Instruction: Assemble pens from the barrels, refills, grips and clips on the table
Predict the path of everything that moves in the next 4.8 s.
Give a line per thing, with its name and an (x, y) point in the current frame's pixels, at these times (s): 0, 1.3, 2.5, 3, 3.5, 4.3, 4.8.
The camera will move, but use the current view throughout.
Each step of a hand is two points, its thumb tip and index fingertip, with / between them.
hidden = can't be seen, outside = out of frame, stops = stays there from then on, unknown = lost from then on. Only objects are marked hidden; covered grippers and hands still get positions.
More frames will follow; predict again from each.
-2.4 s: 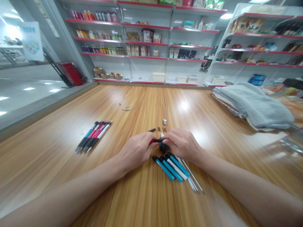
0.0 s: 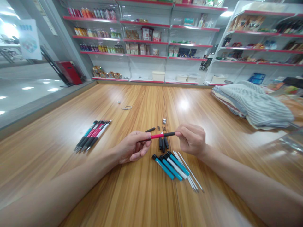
red pen with black grip: (158, 136) (146, 136) (133, 124) (96, 131) (78, 134) (82, 135) (82, 137)
left hand: (151, 135)/(148, 146) (143, 124)/(139, 118) (139, 117)/(137, 117) unknown
right hand: (176, 133)/(179, 138) (171, 142)/(180, 148) (172, 137)/(183, 144) (172, 137)/(181, 143) stops

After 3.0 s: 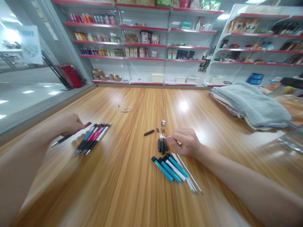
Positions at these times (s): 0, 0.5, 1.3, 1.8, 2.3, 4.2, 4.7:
red pen with black grip: (100, 134) (78, 138) (82, 139) (82, 141) (81, 141) hidden (83, 138)
right hand: (170, 139)/(180, 145) (170, 139)/(180, 145) (170, 139)/(179, 145) (170, 139)/(179, 146) (169, 139)/(179, 145) (171, 135)/(181, 142) (171, 129)/(179, 137)

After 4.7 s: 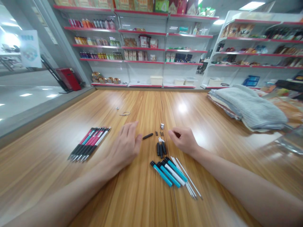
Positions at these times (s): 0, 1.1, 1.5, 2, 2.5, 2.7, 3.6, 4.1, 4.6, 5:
blue pen barrel: (161, 173) (163, 174) (161, 177) (160, 164) (144, 132) (144, 131) (144, 126) (139, 124) (152, 137) (152, 141)
left hand: (140, 134)/(139, 121) (151, 174)/(158, 174) (153, 176)/(160, 174) (150, 164)/(154, 164) (145, 139)/(146, 138) (145, 137)/(145, 134) (147, 133)/(145, 130) (141, 128)/(136, 116) (148, 140)/(155, 133) (148, 141)/(157, 137)
right hand: (170, 132)/(178, 140) (165, 139)/(176, 143) (167, 137)/(168, 138) (168, 143)/(164, 142) (167, 141)/(165, 141) (169, 135)/(164, 134) (169, 135)/(168, 137) (171, 134)/(168, 135) (172, 133)/(167, 133) (169, 135)/(166, 135)

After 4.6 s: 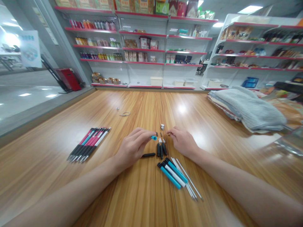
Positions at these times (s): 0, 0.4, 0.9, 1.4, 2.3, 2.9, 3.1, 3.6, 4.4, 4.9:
white pen refill: (189, 178) (189, 178) (189, 178) (189, 178) (189, 178) (189, 178) (189, 178) (189, 178) (190, 180) (196, 167)
left hand: (149, 141)/(155, 134) (148, 142)/(158, 138) (149, 142)/(157, 139) (148, 142)/(157, 139) (148, 142)/(157, 138) (148, 141)/(156, 137) (150, 142)/(157, 138) stops
right hand: (172, 134)/(167, 134) (169, 136)/(166, 136) (170, 140)/(164, 138) (167, 142)/(162, 141) (165, 141)/(162, 141) (169, 135)/(165, 133) (170, 136)/(165, 134) (169, 141)/(164, 137) (174, 159)/(185, 157) (187, 161)/(190, 161)

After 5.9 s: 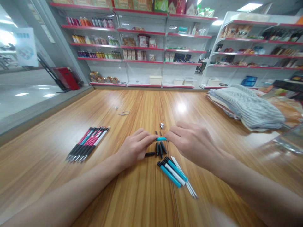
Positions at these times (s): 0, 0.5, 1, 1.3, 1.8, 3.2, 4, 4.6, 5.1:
blue pen barrel: (159, 139) (147, 128) (156, 138) (154, 140) (152, 145) hidden hidden hidden hidden
white pen refill: (163, 131) (151, 117) (165, 135) (162, 141) (158, 143) (152, 134) (153, 136) (155, 138) (155, 140)
left hand: (150, 144)/(159, 138) (146, 134)/(148, 131) (150, 141)/(155, 138) (151, 143)/(157, 139) (152, 148)/(156, 145) (149, 137)/(149, 138) (150, 139)/(150, 140) (151, 141)/(150, 143) (152, 143)/(150, 144)
right hand: (172, 137)/(174, 141) (167, 152)/(163, 151) (170, 137)/(170, 136) (167, 145)/(167, 148) (165, 146)/(168, 151) (166, 135)/(165, 139) (168, 134)/(168, 136) (168, 134)/(167, 137) (165, 139)/(161, 139)

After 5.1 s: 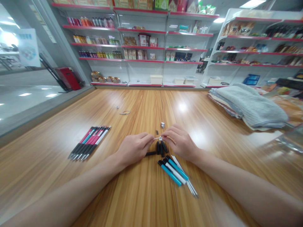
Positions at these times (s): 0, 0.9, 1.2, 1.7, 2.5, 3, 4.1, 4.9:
black pen grip: (165, 147) (165, 147) (165, 147) (165, 147) (164, 146) (165, 146) (164, 146) (170, 131)
right hand: (165, 138)/(162, 138) (164, 141)/(160, 139) (164, 141)/(161, 140) (168, 140)/(167, 136) (168, 147)/(163, 139) (168, 148)/(163, 143) (167, 150)/(165, 145) (174, 130)/(174, 127)

